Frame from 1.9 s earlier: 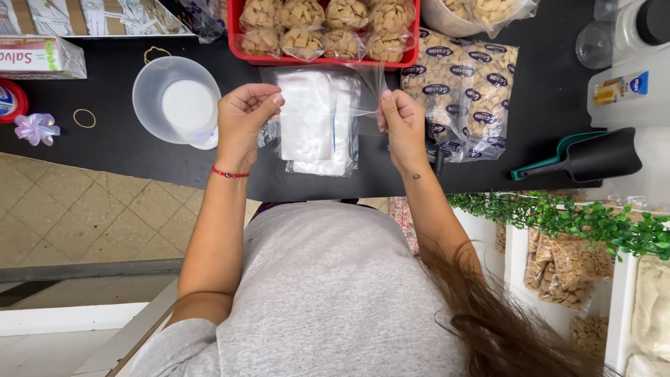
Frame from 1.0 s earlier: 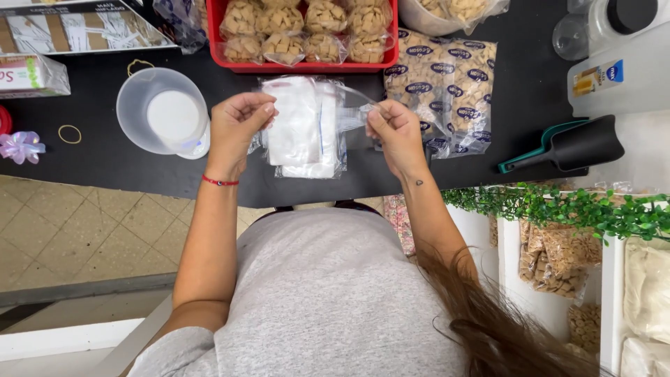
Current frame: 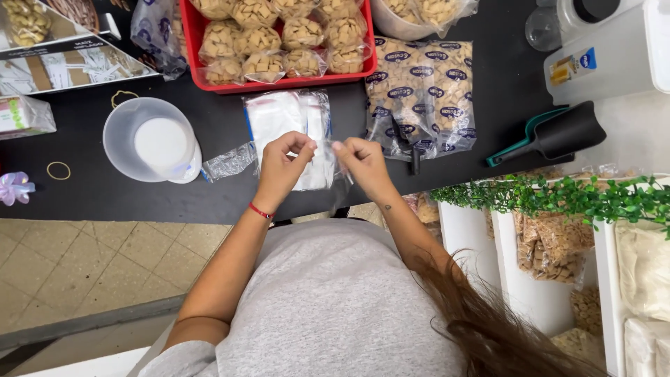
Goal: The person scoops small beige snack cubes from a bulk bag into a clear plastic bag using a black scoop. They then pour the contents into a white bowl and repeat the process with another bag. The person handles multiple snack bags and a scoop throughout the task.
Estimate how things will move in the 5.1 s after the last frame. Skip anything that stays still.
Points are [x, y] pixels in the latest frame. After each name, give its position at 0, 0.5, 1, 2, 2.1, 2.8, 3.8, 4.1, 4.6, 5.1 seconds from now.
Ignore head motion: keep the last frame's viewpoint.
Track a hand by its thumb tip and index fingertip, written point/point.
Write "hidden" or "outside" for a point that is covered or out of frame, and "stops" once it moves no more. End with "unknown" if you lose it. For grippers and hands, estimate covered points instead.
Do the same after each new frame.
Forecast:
small clear plastic bag: [331, 168] [335, 166] [341, 175] [329, 186] [329, 179] [325, 178] [312, 200] [300, 212] [319, 168] [327, 152]
left hand: [316, 145]/[315, 148] [332, 155]/[330, 152] [347, 169]/[336, 147] [338, 169]/[351, 165] [348, 172]/[349, 173] [333, 145]/[331, 157] [338, 169]/[338, 176] [333, 181]/[335, 187] [343, 160]/[344, 160] [332, 151]/[333, 151]
right hand: [331, 143]/[343, 168] [328, 170]/[345, 173] [340, 169]/[349, 177] [348, 191]/[353, 184] [349, 188]/[352, 180] [353, 189]/[343, 191] [340, 224]/[319, 217] [328, 246]/[303, 245] [408, 172]/[419, 167] [414, 161]/[422, 156]

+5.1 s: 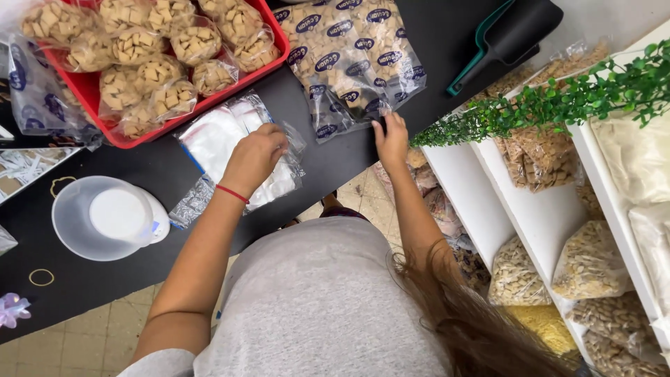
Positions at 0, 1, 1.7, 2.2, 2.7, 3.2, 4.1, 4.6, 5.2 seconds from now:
small clear plastic bag: [285, 147] [293, 137] [275, 112] [272, 118] stops
black scoop: [365, 105] [326, 135] [384, 130] [372, 114] [364, 96] [360, 78] [364, 79] [363, 116] [351, 148]
left hand: [282, 151]/[283, 151] [289, 161]/[292, 160] [278, 134]/[279, 136] [343, 176]/[345, 157] [367, 168]/[364, 117] [365, 167]/[362, 121] [362, 168]/[361, 121] [354, 177]/[360, 138] [275, 143]/[269, 147]
right hand: [373, 121]/[379, 112] [369, 135]/[366, 120] [398, 162]/[404, 152] [380, 141]/[388, 130] [365, 108]/[375, 100] [355, 96]/[359, 96] [356, 87]/[359, 101] [380, 139]/[386, 129] [376, 171]/[381, 160]

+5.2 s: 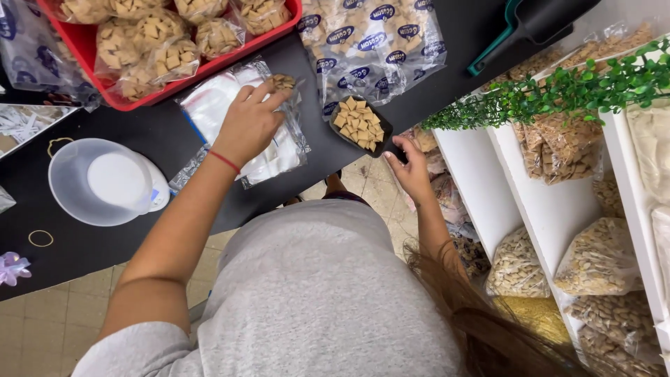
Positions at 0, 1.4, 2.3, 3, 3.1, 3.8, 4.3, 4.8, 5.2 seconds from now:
small clear plastic bag: [283, 92] [308, 96] [304, 92] [301, 92] [301, 92] [301, 92] [302, 97] [299, 92] [297, 85]
black scoop: [362, 127] [341, 114] [382, 107] [362, 62] [361, 51] [365, 73] [372, 114] [373, 125] [375, 137]
left hand: [283, 116]/[276, 120] [301, 114]/[320, 84] [298, 83]/[296, 87] [329, 125]/[342, 108] [327, 127]/[340, 109] [327, 117]/[345, 106] [290, 84]/[313, 66] [301, 104]/[311, 107] [319, 113]/[312, 123]
right hand: [386, 153]/[391, 141] [373, 136]/[375, 118] [411, 131]/[412, 122] [366, 79]/[377, 68] [361, 68]/[370, 63] [376, 88]/[384, 80] [393, 143]/[397, 128] [393, 156]/[396, 142] [395, 168]/[399, 153]

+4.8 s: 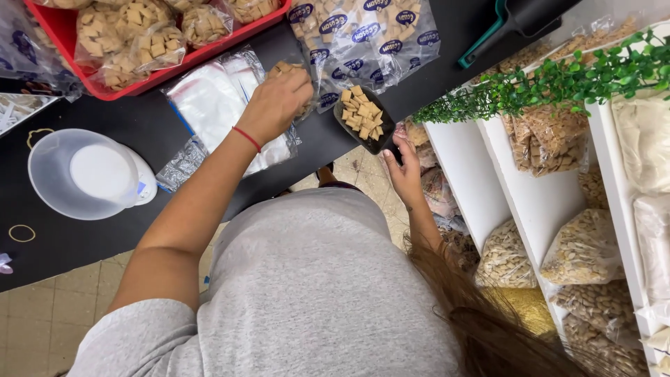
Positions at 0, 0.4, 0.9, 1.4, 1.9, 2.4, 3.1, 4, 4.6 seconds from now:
small clear plastic bag: [290, 84] [288, 77] [295, 68] [302, 58] [307, 55] [294, 50] [296, 58] [291, 60] [306, 59]
black scoop: [365, 118] [368, 130] [370, 121] [378, 104] [384, 88] [387, 76] [393, 60] [380, 43] [356, 40]
left hand: [293, 96]/[303, 99] [311, 105]/[304, 116] [282, 71]/[300, 51] [296, 49]/[310, 36] [331, 3]/[322, 2] [306, 54]/[319, 65] [315, 57]/[331, 44] [319, 56]/[331, 20] [305, 70]/[314, 19]
right hand: [386, 150]/[388, 135] [387, 161]/[391, 146] [392, 155]/[397, 137] [403, 138]/[404, 123] [414, 121]/[416, 105] [416, 108]/[418, 93] [427, 87]/[428, 74] [421, 57]/[418, 42] [406, 37]/[396, 16]

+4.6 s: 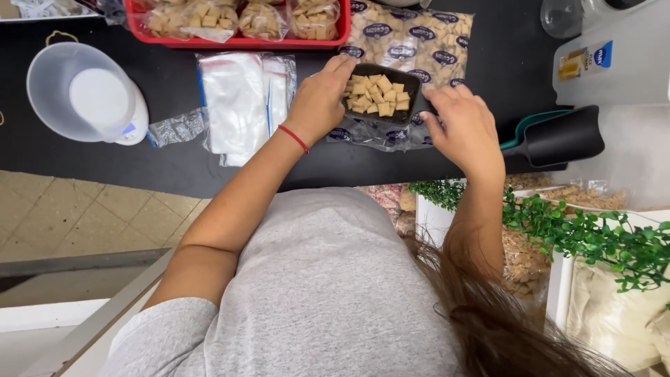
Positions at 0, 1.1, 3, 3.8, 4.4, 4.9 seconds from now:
small clear plastic bag: [333, 89] [322, 103] [106, 101] [71, 131] [85, 102] [94, 102]
black scoop: [382, 95] [369, 106] [286, 152] [264, 171] [211, 133] [83, 83]
left hand: [327, 99]/[355, 60] [321, 116]/[336, 76] [111, 117]/[98, 108] [93, 172]/[81, 149] [102, 100]/[98, 76] [87, 117]/[70, 71]
right hand: [425, 115]/[425, 93] [412, 125]/[414, 104] [328, 163]/[323, 143] [303, 173]/[299, 154] [254, 144]/[254, 122] [129, 76]/[127, 62]

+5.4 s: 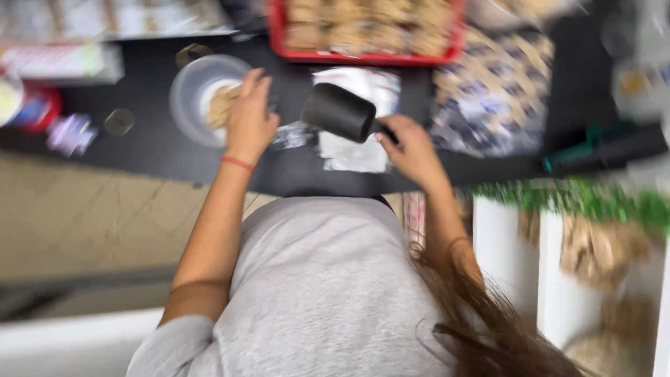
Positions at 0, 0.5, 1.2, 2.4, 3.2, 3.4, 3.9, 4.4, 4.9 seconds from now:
black scoop: [341, 113] [479, 159] [483, 150] [471, 142] [411, 146] [387, 131] [331, 113] [274, 94] [265, 87]
left hand: [266, 116]/[269, 81] [429, 191]/[455, 167] [445, 196]/[465, 157] [440, 195]/[453, 162] [372, 187]/[367, 175] [328, 150]/[323, 142] [250, 119]/[256, 91] [227, 122]/[228, 75] [225, 115]/[225, 68]
right hand: [376, 135]/[377, 122] [478, 185]/[486, 182] [477, 170]/[485, 170] [478, 170]/[488, 164] [444, 160]/[445, 144] [422, 143]/[424, 126] [370, 123]/[368, 107] [314, 98]/[313, 78] [309, 93]/[310, 73]

